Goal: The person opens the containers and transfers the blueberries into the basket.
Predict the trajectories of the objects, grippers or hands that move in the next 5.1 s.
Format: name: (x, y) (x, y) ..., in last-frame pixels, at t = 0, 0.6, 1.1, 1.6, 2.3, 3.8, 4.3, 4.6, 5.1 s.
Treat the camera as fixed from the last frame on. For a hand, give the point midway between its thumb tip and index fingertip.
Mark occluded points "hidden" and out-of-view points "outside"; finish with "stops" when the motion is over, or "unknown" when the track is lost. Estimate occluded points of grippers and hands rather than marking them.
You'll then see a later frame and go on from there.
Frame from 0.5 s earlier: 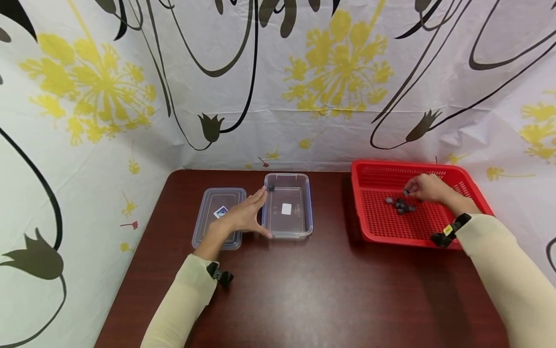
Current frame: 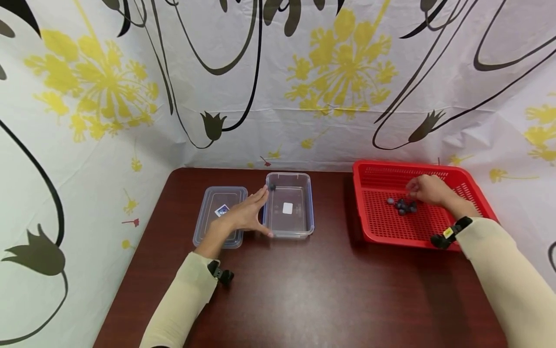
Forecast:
dark blueberry: (272, 187) (272, 187) (272, 187) (272, 187) (272, 189) (300, 187) (337, 186) (363, 187) (395, 191)
right hand: (412, 192) (349, 179) (300, 183) (283, 188) (280, 189) (305, 190) (343, 189) (369, 189) (400, 194)

